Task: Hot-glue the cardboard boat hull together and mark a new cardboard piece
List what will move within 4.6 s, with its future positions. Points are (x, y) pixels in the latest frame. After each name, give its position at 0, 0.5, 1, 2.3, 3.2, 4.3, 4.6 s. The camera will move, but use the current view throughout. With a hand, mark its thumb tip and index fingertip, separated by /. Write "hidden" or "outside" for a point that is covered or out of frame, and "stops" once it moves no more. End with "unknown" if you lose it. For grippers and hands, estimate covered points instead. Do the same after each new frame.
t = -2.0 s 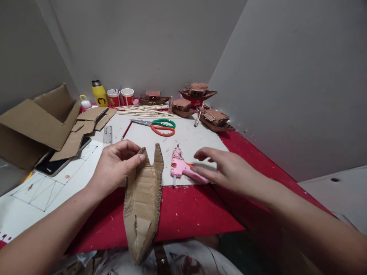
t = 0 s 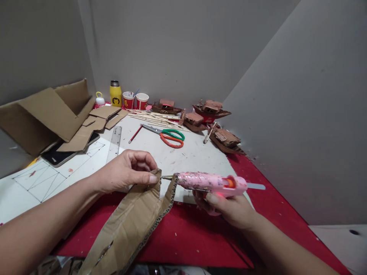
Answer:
cardboard boat hull: (130, 225) (129, 224) (129, 224) (132, 219) (143, 217) (149, 219) (151, 226)
pink hot glue gun: (211, 185) (210, 186) (208, 187) (201, 174) (188, 165) stops
left hand: (160, 182)/(155, 174) (160, 181)/(155, 173) (160, 182)/(155, 175) (158, 172)/(152, 168) (156, 167)/(153, 166) (156, 168)/(153, 167) (156, 171)/(152, 169)
right hand: (203, 195)/(207, 209) (204, 199)/(208, 211) (204, 202)/(200, 212) (193, 182)/(178, 173) (166, 175)/(163, 183) (160, 173)/(156, 181) (160, 174)/(156, 182)

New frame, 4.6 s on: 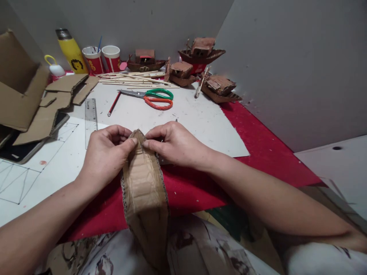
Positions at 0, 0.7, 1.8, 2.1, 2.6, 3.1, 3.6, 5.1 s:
cardboard boat hull: (145, 197) (143, 194) (147, 198) (150, 200) (150, 200) (155, 197) (156, 199) (164, 198)
right hand: (146, 143)/(144, 153) (147, 141)/(144, 147) (150, 150)/(148, 152) (151, 150)/(148, 154) (149, 149)/(149, 150) (150, 145)/(153, 150) (151, 146)/(153, 152) (153, 153)/(154, 159)

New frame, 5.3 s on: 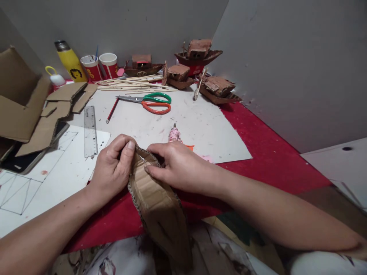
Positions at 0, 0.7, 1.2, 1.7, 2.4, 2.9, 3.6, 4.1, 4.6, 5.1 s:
cardboard boat hull: (161, 208) (157, 212) (156, 210) (152, 198) (149, 202) (148, 202) (146, 205) (143, 206) (138, 214) (140, 212)
left hand: (133, 143)/(136, 153) (131, 150)/(135, 159) (135, 150)/(135, 162) (134, 141)/(130, 136) (140, 157)/(145, 161) (144, 157)/(146, 161) (143, 154)/(147, 157) (134, 146)/(130, 164) (137, 148)/(132, 165) (137, 148)/(132, 167)
right hand: (150, 167)/(156, 168) (150, 170)/(155, 174) (145, 166)/(150, 177) (153, 149)/(155, 161) (150, 154)/(156, 168) (149, 155)/(162, 166) (147, 156)/(157, 169) (148, 157)/(143, 164) (146, 158)/(153, 169) (143, 156)/(136, 153)

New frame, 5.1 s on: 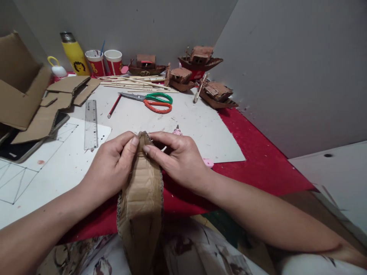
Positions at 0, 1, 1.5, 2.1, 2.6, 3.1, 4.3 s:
cardboard boat hull: (140, 202) (145, 205) (144, 201) (144, 201) (139, 204) (129, 207) (113, 144)
left hand: (140, 140)/(135, 158) (140, 143)/(140, 157) (135, 137)/(136, 150) (132, 138)/(127, 160) (129, 131)/(127, 156) (113, 115)/(130, 141) unknown
right hand: (146, 149)/(139, 146) (148, 149)/(138, 143) (151, 150)/(141, 133) (147, 151)/(141, 156) (143, 153)/(139, 159) (141, 150)/(141, 159) (151, 135)/(153, 134)

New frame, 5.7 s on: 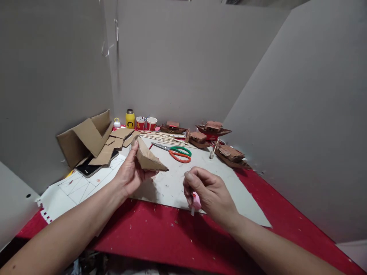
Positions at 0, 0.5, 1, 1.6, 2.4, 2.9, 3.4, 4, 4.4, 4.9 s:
cardboard boat hull: (147, 157) (133, 178) (174, 213) (164, 225) (167, 220) (171, 225) (169, 205) (170, 207) (171, 213) (172, 216)
right hand: (184, 173)/(189, 189) (184, 164)/(175, 172) (199, 168)/(195, 168) (180, 180)/(177, 181) (179, 183)/(175, 182) (182, 185)/(177, 184) (176, 177)/(172, 161) (178, 177)/(173, 178) (175, 179)/(170, 182) (173, 180)/(170, 187)

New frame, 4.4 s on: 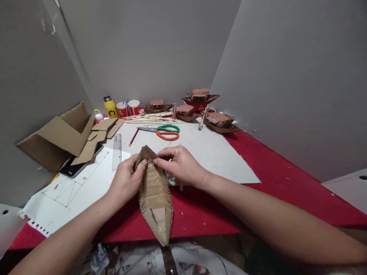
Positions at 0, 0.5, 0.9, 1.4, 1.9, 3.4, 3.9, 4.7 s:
cardboard boat hull: (155, 196) (158, 198) (157, 198) (152, 201) (153, 206) (156, 210) (161, 206) (168, 215)
left hand: (148, 161)/(151, 162) (148, 163)/(151, 166) (148, 163)/(151, 167) (147, 161)/(150, 165) (150, 165)/(154, 169) (141, 150)/(140, 146) (152, 163)/(152, 161) (152, 164)/(151, 164)
right hand: (156, 162)/(152, 166) (155, 163)/(154, 171) (155, 164)/(152, 170) (152, 165)/(153, 173) (149, 161)/(154, 170) (163, 165)/(167, 173) (160, 162)/(162, 171) (156, 167)/(156, 173)

